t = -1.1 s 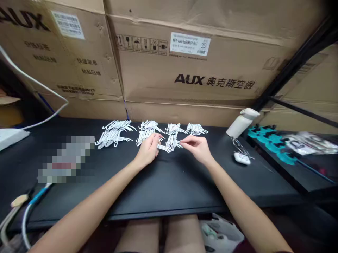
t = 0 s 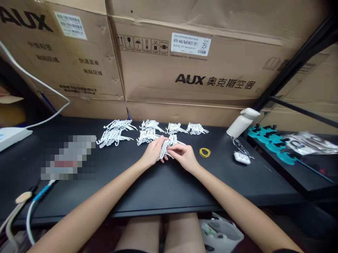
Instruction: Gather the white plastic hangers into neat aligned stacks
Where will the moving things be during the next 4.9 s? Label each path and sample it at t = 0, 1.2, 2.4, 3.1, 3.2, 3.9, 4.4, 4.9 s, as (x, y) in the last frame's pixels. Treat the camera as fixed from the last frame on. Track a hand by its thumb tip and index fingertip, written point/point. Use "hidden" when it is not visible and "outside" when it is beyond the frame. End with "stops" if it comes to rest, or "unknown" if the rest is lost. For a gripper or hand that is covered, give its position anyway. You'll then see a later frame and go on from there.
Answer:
bundle of white plastic hangers: (164, 149) (163, 153) (156, 148) (160, 147) stops
white plastic hanger: hidden hidden (193, 138) (168, 147) (167, 148) hidden hidden hidden
left hand: (165, 136)/(171, 140) (169, 139)/(172, 148) (160, 134)/(161, 141) (161, 133)/(162, 139) (161, 134)/(162, 139) (161, 134)/(163, 138) stops
right hand: (168, 151)/(167, 151) (166, 156)/(162, 159) (195, 132)/(196, 135) (176, 141)/(174, 144) (175, 142)/(173, 144) (171, 147)/(171, 148) (170, 147)/(170, 149) (169, 148)/(170, 151)

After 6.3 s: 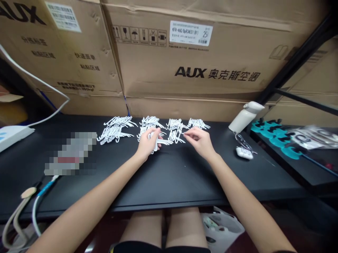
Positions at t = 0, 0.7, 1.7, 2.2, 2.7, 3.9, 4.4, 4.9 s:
white plastic hanger: (179, 133) (171, 141) (165, 144) (163, 146) hidden hidden hidden hidden
left hand: (162, 129)/(162, 134) (163, 130)/(162, 133) (166, 132)/(165, 137) (165, 132)/(165, 138) (172, 138)/(168, 139) (162, 128)/(162, 137) stops
right hand: (187, 133)/(185, 134) (177, 142)/(176, 143) (172, 143)/(172, 144) (169, 145)/(171, 147) (169, 146)/(172, 150) (191, 143)/(188, 143) (191, 140)/(190, 142) (193, 130)/(195, 135)

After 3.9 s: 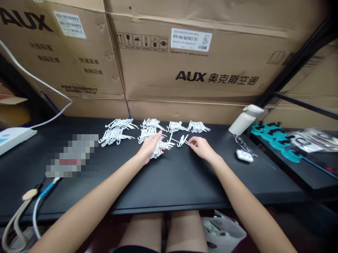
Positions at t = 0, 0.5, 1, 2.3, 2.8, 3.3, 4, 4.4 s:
white plastic hanger: (184, 141) (185, 140) (185, 137) (165, 146) hidden hidden hidden hidden
right hand: (192, 145)/(189, 146) (192, 142)/(191, 144) (194, 133)/(196, 138) (172, 146)/(172, 150) (174, 144)/(173, 145) (173, 146)/(173, 146) (179, 145)/(176, 138) (177, 144)/(177, 133)

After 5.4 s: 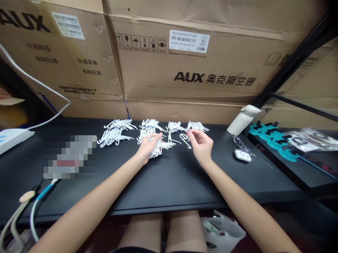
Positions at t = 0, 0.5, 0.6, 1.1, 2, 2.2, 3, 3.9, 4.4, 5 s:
white plastic hanger: (185, 141) (178, 141) (176, 141) (174, 141) (165, 146) (165, 146) hidden hidden hidden hidden
white plastic hanger: (170, 138) (170, 138) (170, 138) (170, 138) (170, 138) (170, 138) (170, 138) (172, 139) (175, 141) (177, 138)
right hand: (190, 134)/(188, 132) (185, 135)/(189, 135) (186, 134)/(190, 135) (185, 135)/(188, 135) (175, 142)/(177, 143) (177, 140)/(179, 142) (175, 143)/(172, 134) (173, 146)/(169, 139) (180, 144)/(178, 142) (184, 141)/(184, 140)

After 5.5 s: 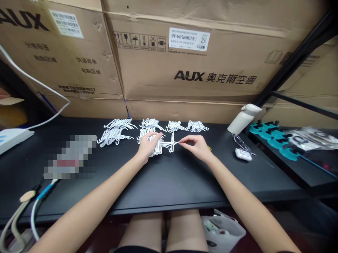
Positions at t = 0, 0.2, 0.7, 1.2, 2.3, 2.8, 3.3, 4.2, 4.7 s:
white plastic hanger: (172, 142) (174, 141) (175, 141) (170, 144) (166, 144) hidden hidden hidden hidden
left hand: (164, 133)/(161, 136) (163, 133)/(161, 136) (163, 133)/(160, 136) (165, 134)/(163, 137) (166, 135)/(165, 139) (168, 135)/(166, 139) (168, 137)/(164, 138) (168, 137)/(166, 139) (171, 139)/(168, 139)
right hand: (180, 144)/(179, 144) (182, 142)/(181, 142) (183, 142)/(183, 142) (178, 145)/(177, 145) (174, 146)/(174, 144) (173, 148)/(174, 146) (173, 148)/(174, 146) (169, 152)/(166, 147) (170, 149)/(168, 149)

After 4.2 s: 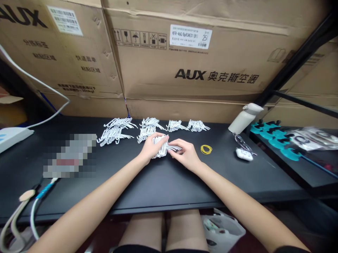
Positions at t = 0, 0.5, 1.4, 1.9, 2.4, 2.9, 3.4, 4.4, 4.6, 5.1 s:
right hand: (169, 152)/(166, 146) (171, 149)/(168, 149) (172, 147)/(170, 145) (172, 148)/(169, 147) (171, 148)/(169, 144) (171, 148)/(169, 147) (170, 149)/(168, 145) (208, 134)/(208, 134) (206, 145)/(209, 145) (207, 149)/(211, 148)

